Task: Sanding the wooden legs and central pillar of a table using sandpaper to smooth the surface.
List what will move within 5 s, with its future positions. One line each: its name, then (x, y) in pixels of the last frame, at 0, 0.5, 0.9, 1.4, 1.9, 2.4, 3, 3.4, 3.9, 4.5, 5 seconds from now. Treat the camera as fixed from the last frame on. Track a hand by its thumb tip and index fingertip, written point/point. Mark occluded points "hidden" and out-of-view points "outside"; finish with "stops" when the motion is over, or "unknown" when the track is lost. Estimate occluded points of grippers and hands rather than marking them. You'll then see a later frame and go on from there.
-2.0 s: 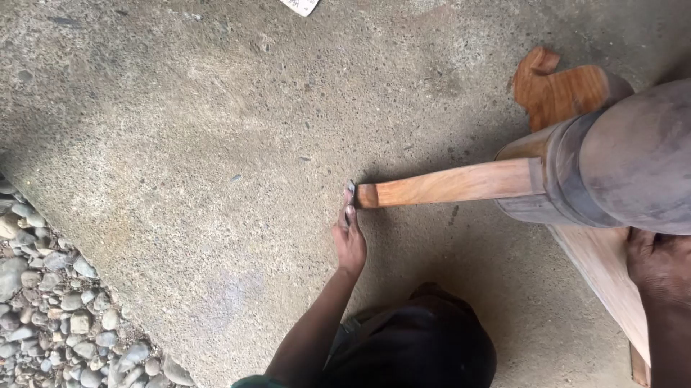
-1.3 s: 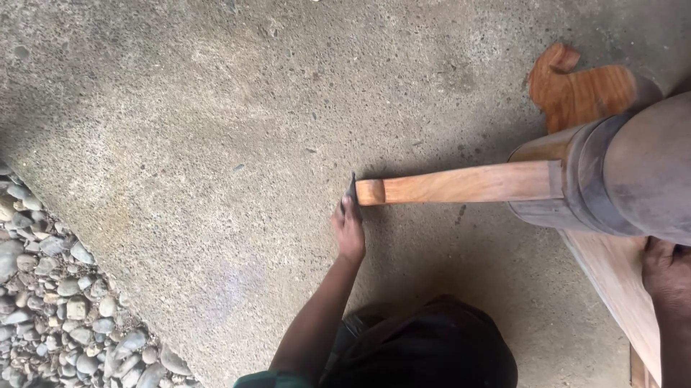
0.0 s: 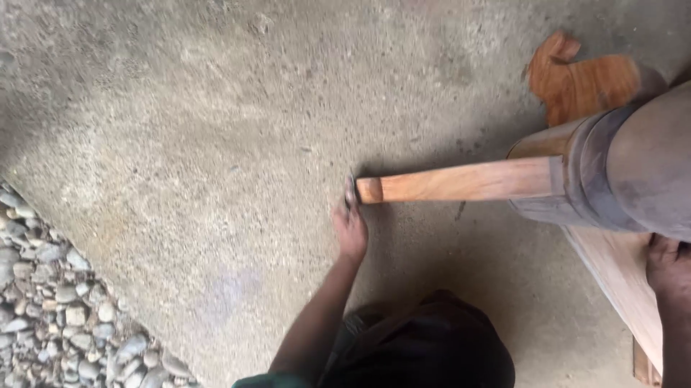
folded grey sandpaper: (353, 193) (361, 190) (374, 192) (374, 183) (376, 194) (358, 177) (351, 184) (356, 185) (376, 188) (378, 182) (382, 169)
left hand: (352, 191)/(351, 186) (358, 197)/(358, 171) (375, 208)/(370, 184) (376, 214)/(375, 183) (370, 212)/(371, 185) (356, 194)/(352, 181) (349, 200)/(344, 196) (355, 191)/(353, 176) (383, 214)/(388, 182) (384, 202)/(385, 174) (386, 198)/(383, 167)
right hand: (668, 230)/(659, 230) (666, 229)/(670, 220) (667, 220)/(675, 204) (656, 234)/(667, 245) outside (665, 226)/(671, 223) (665, 228)/(669, 233) (667, 234)/(667, 236) unknown

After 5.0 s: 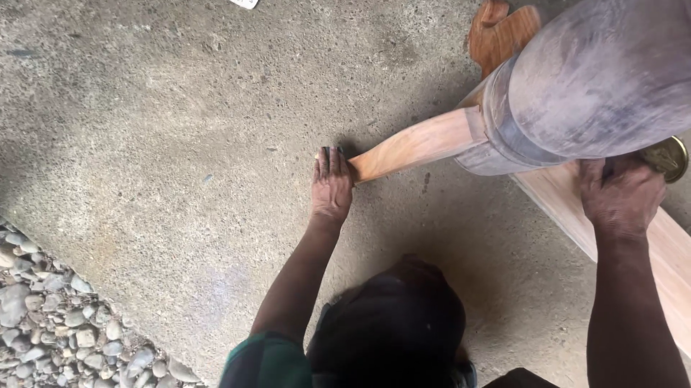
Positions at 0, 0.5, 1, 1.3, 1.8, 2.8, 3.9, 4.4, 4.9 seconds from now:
folded grey sandpaper: (339, 160) (334, 176) (333, 162) (331, 175) (328, 176) (319, 177) (355, 179) (332, 167) (321, 153)
left hand: (348, 186)/(340, 158) (339, 198)/(340, 169) (339, 194)/(337, 165) (338, 197)/(335, 171) (330, 185)/(322, 164) (312, 182)/(314, 176) (346, 198)/(353, 192) (331, 193)/(317, 160) (329, 203)/(322, 167)
right hand: (591, 163)/(602, 173) (587, 159)/(601, 176) (590, 159)/(601, 178) (592, 158)/(611, 175) (592, 170)/(605, 188) (613, 165)/(621, 162) (366, 195)/(371, 179) (335, 185)/(328, 167) (331, 168)/(327, 146)

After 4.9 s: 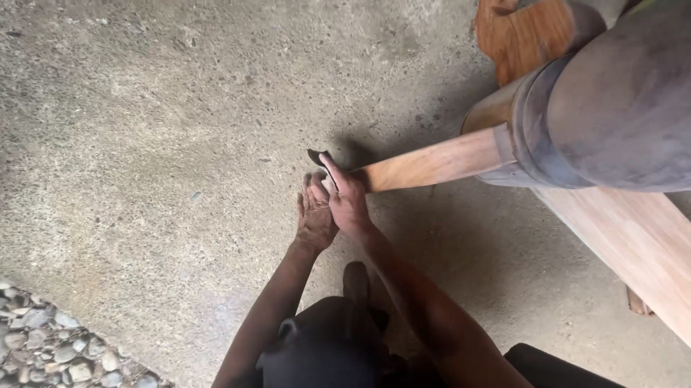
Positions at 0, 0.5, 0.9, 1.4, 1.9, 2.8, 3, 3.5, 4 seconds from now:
folded grey sandpaper: (321, 163) (332, 177) (352, 167) (350, 159) (358, 166) (356, 167) (371, 198) (324, 156) (340, 182)
left hand: (330, 211)/(320, 173) (324, 206)/(314, 168) (341, 200)/(312, 170) (345, 195)/(318, 167) (344, 196)/(318, 169) (344, 196)/(321, 170) (346, 194)/(317, 168) (332, 200)/(330, 166) (343, 194)/(321, 166)
right hand: (332, 179)/(327, 155) (345, 199)/(335, 177) (357, 197)/(350, 169) (360, 195)/(351, 169) (362, 201)/(356, 175) (364, 211)/(363, 191) (373, 226)/(365, 209) (335, 177)/(330, 153) (352, 190)/(341, 170)

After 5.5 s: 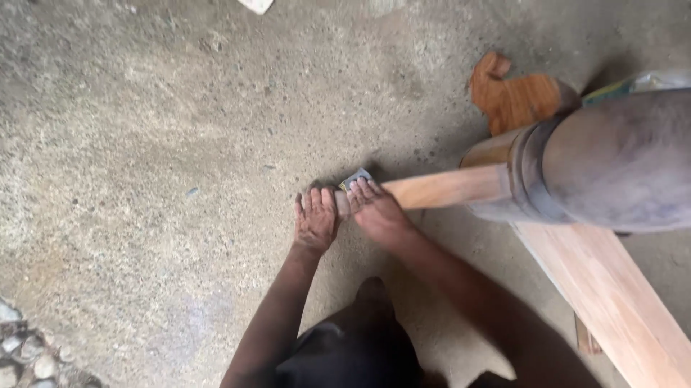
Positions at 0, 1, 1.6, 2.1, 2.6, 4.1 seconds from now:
folded grey sandpaper: (357, 181) (393, 181) (410, 187) (406, 178) (417, 173) hidden
left hand: (345, 213)/(327, 188) (331, 211)/(332, 185) (334, 209)/(334, 185) (333, 211)/(334, 186) (337, 211)/(335, 184) (343, 211)/(327, 180)
right hand: (364, 211)/(361, 191) (396, 210)/(392, 192) (414, 214)/(407, 201) (412, 210)/(402, 190) (433, 205)/(422, 181) (373, 184)/(373, 189)

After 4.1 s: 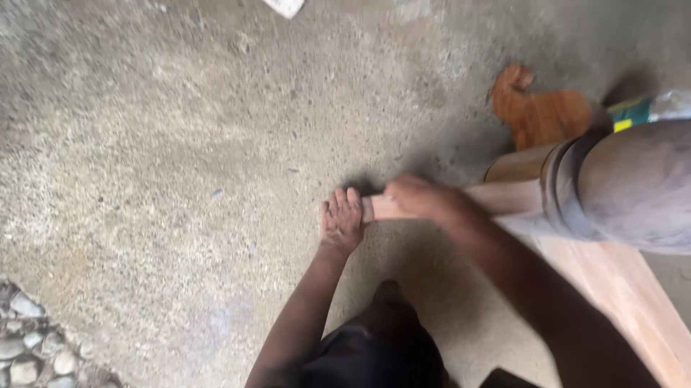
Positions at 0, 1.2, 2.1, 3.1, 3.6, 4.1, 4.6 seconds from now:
folded grey sandpaper: hidden (344, 199) (349, 208) hidden hidden (541, 195) (516, 167)
left hand: (362, 224)/(348, 193) (372, 227)/(347, 223) (366, 240)/(336, 224) (371, 223)/(335, 210) (378, 225)/(335, 207) (380, 230)/(342, 210) (375, 225)/(378, 194)
right hand: (395, 200)/(394, 204) (348, 215)/(338, 214) (364, 224)/(349, 218) (379, 177)/(367, 202) (439, 193)/(438, 199) (531, 232)/(525, 212) (504, 205)/(505, 189)

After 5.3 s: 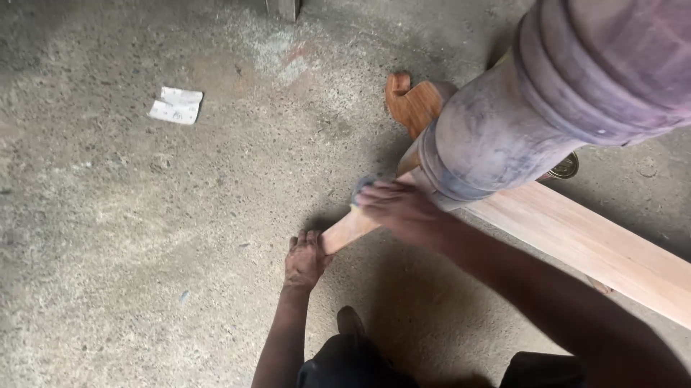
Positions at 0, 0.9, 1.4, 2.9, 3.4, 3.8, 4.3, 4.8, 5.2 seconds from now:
folded grey sandpaper: (363, 192) (354, 211) (350, 221) (369, 204) (418, 200) (465, 196) (539, 190) (513, 166) (499, 166)
left hand: (332, 258)/(315, 230) (329, 262)/(307, 238) (330, 257)/(308, 236) (332, 257)/(312, 234) (378, 185)/(383, 186) (398, 155)/(395, 158) (397, 162)/(396, 164) (394, 165)/(389, 174) (392, 167)/(389, 177)
right hand: (384, 213)/(367, 207) (348, 227)/(350, 228) (350, 229)/(347, 219) (392, 234)/(372, 217) (491, 251)/(480, 226) (570, 136)/(555, 121) (538, 199)/(553, 176) (497, 188)/(510, 169) (496, 196)/(500, 174)

